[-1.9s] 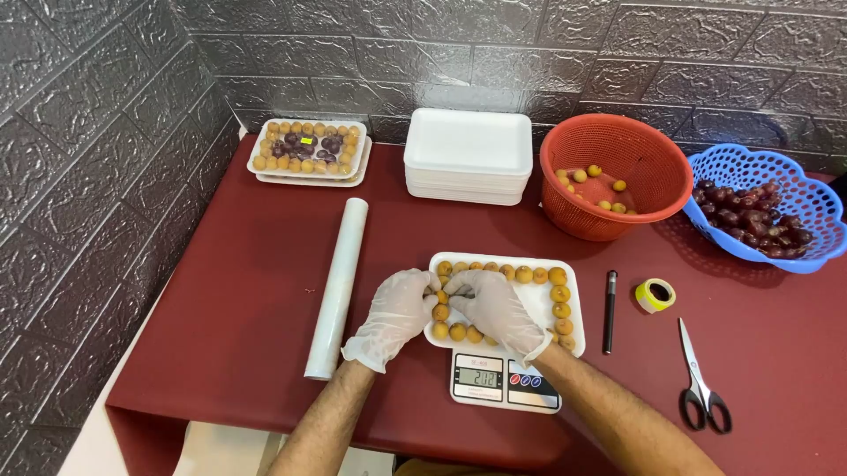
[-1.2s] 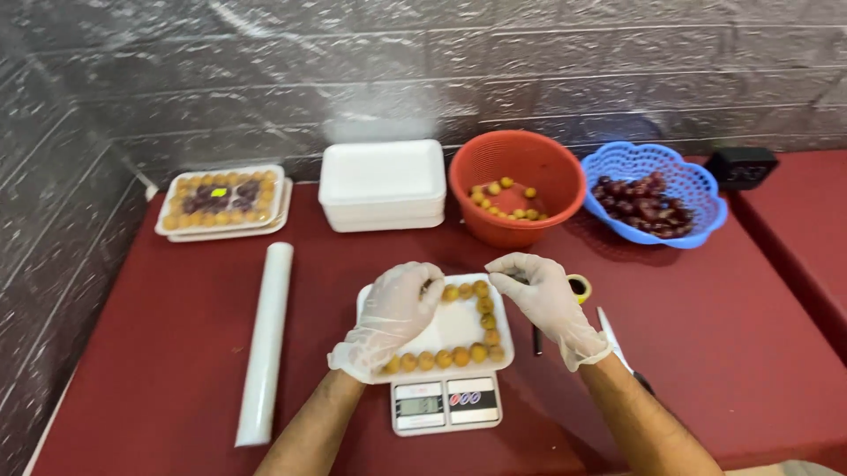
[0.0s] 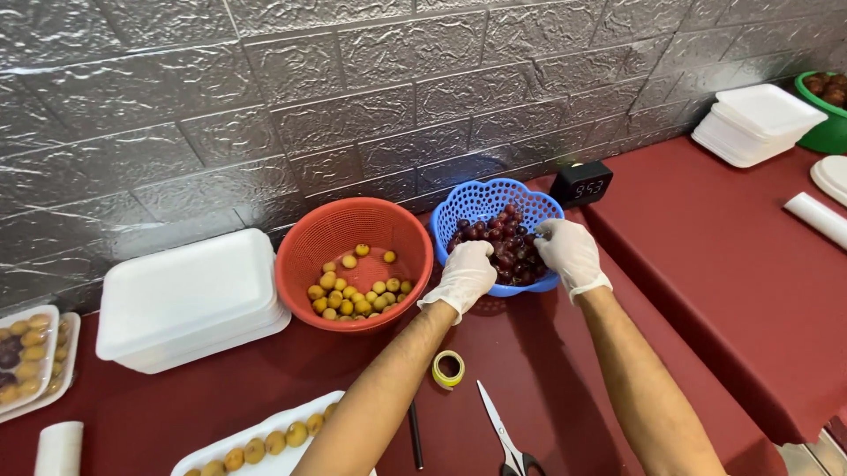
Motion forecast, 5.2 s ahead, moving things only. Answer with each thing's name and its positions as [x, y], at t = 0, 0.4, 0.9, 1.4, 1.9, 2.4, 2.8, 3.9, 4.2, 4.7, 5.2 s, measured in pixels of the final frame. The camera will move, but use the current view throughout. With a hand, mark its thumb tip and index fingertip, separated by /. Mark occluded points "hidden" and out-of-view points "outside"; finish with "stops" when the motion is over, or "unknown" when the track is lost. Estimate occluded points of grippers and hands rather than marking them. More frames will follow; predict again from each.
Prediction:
small cluster of dark red grapes: hidden hidden [512, 244] [448, 318] [350, 409] [326, 438] [319, 441] [321, 447] [323, 444] [323, 448] hidden
left hand: [486, 263]/[491, 250] [493, 256]/[500, 249] [492, 251]/[500, 236] [413, 325]/[428, 305] [310, 435]/[322, 405] outside/[299, 445] outside/[294, 464] outside/[292, 471] outside/[289, 472] outside [319, 435]/[311, 427]
right hand: [540, 240]/[537, 230] [538, 242]/[533, 229] [524, 250]/[519, 230] [440, 335]/[435, 305] [324, 447]/[312, 418] outside/[283, 461] outside/[286, 466] outside outside/[287, 457] outside/[298, 456] [402, 393]/[393, 376]

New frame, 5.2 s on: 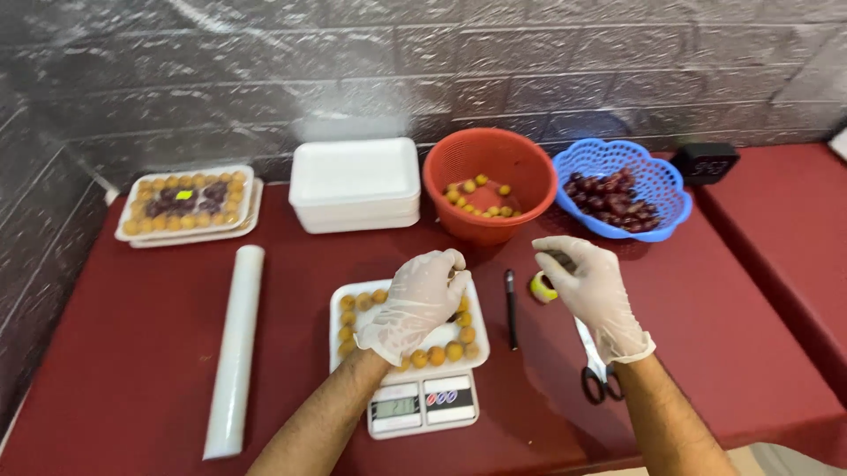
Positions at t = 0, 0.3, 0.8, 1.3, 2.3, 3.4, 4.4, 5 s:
small cluster of dark red grapes: hidden hidden hidden hidden [599, 210] [439, 324] [437, 336] [438, 337]
left hand: [467, 275]/[459, 272] [551, 233]/[547, 236] [599, 204]/[605, 204] [608, 201]/[608, 195] [585, 215]/[591, 200] [432, 334]/[435, 311] [431, 340]/[430, 326] [426, 339]/[427, 331]
right hand: [539, 259]/[535, 245] [649, 219]/[645, 207] [639, 204]/[632, 192] [615, 198]/[608, 196] [607, 208]/[601, 200] [447, 319]/[440, 312] [442, 328]/[439, 328] [444, 331]/[441, 330]

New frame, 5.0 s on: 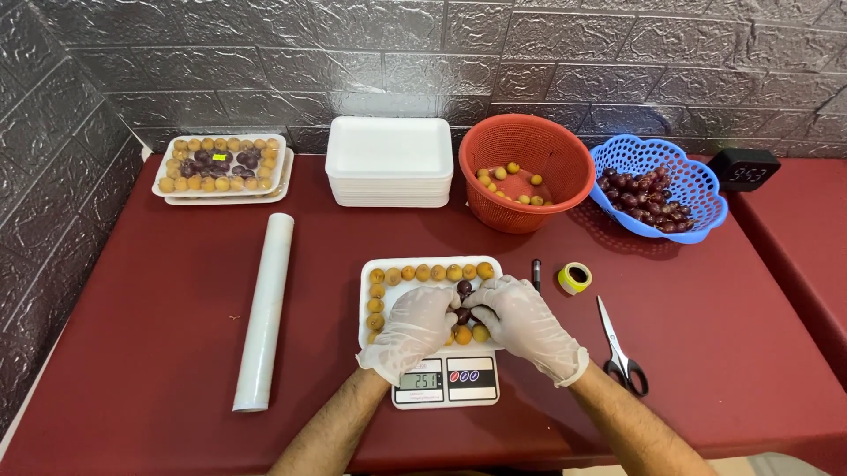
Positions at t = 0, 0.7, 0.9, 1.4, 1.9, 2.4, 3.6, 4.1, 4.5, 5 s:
left hand: [454, 318]/[454, 311] [481, 275]/[480, 281] [524, 259]/[522, 262] [631, 225]/[625, 232] [643, 159]/[649, 159] [625, 164]/[631, 162] [607, 149]/[610, 148] [615, 143]/[614, 145] [618, 145]/[615, 148] [618, 149]/[614, 154]
right hand: [473, 312]/[469, 310] [517, 278]/[510, 272] [547, 266]/[542, 252] [636, 235]/[635, 224] [681, 177]/[674, 171] [673, 173]/[663, 166] [617, 173]/[610, 169] [619, 170]/[615, 168] [628, 164]/[624, 162] [613, 191]/[612, 188]

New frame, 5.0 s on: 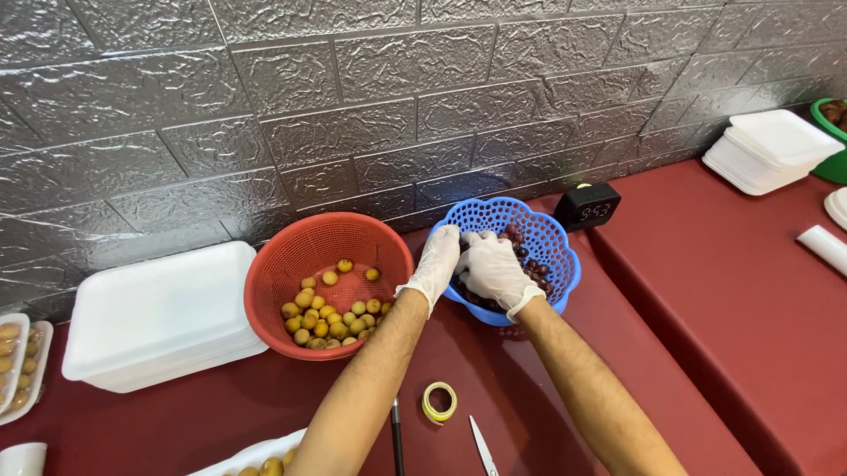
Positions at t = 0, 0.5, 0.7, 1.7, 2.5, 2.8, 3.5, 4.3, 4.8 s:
small cluster of dark red grapes: hidden hidden hidden [474, 268] [353, 454] outside outside outside outside
left hand: [457, 229]/[459, 228] [456, 230]/[461, 234] [458, 228]/[462, 231] [462, 233]/[467, 230] [348, 442]/[360, 405] outside outside outside outside
right hand: [465, 276]/[464, 272] [469, 274]/[468, 268] [465, 272]/[466, 266] [470, 258]/[466, 255] [357, 446]/[358, 434] outside outside outside outside

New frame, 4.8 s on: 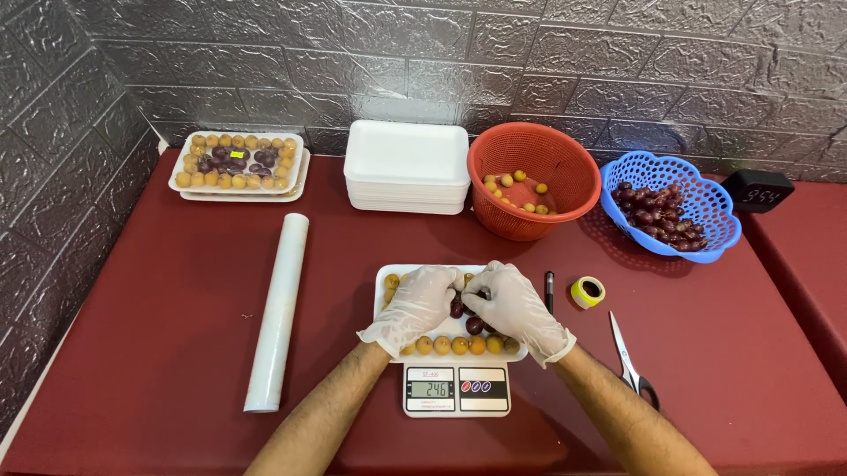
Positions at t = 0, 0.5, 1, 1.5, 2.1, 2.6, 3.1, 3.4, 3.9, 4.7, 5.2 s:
small cluster of dark red grapes: [458, 296] [455, 297] [451, 306] [450, 313] stops
small cluster of dark red grapes: hidden hidden hidden hidden hidden hidden hidden [679, 207] [668, 217] [543, 279] [458, 321]
left hand: [457, 292]/[459, 294] [442, 297]/[447, 298] [458, 283]/[461, 285] [552, 252]/[547, 260] [657, 208]/[661, 217] [649, 214]/[658, 206] [649, 213]/[661, 203] [657, 207]/[667, 196] [648, 209]/[655, 203] [527, 280]/[530, 265] [446, 322]/[452, 308]
right hand: [465, 302]/[465, 297] [466, 305]/[468, 302] [503, 279]/[499, 269] [580, 269]/[577, 259] [707, 222]/[701, 212] [676, 214]/[668, 213] [680, 206]/[676, 206] [691, 203]/[685, 202] [678, 216]/[670, 211] [552, 272]/[544, 268] [471, 312]/[467, 314]

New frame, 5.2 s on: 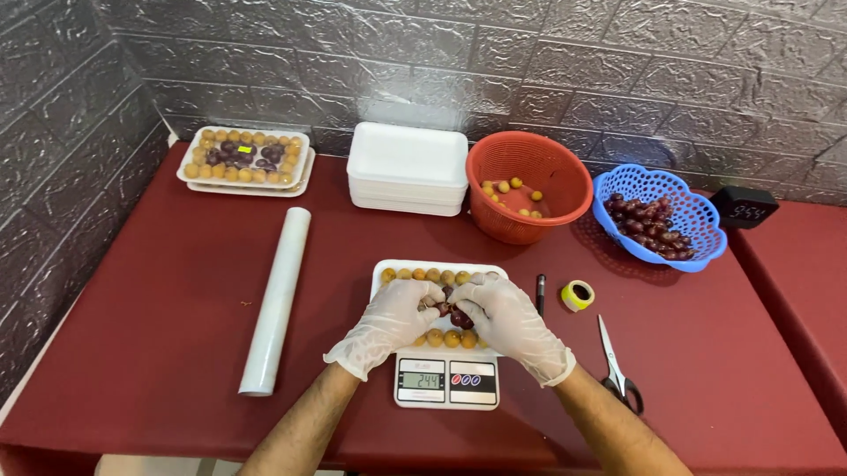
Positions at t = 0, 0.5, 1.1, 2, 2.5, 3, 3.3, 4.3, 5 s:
left hand: [437, 314]/[443, 301] [426, 323]/[430, 312] [424, 323]/[429, 319] [429, 317]/[425, 312] [494, 266]/[489, 274] [613, 245]/[609, 252] [652, 227]/[647, 238] [643, 230]/[646, 231] [649, 218]/[654, 213]
right hand: [461, 304]/[457, 306] [447, 306]/[440, 308] [444, 314]/[442, 314] [471, 298]/[463, 293] [544, 271]/[538, 261] [637, 252]/[632, 239] [704, 245]/[703, 232] [657, 234]/[652, 230] [668, 219]/[664, 212]

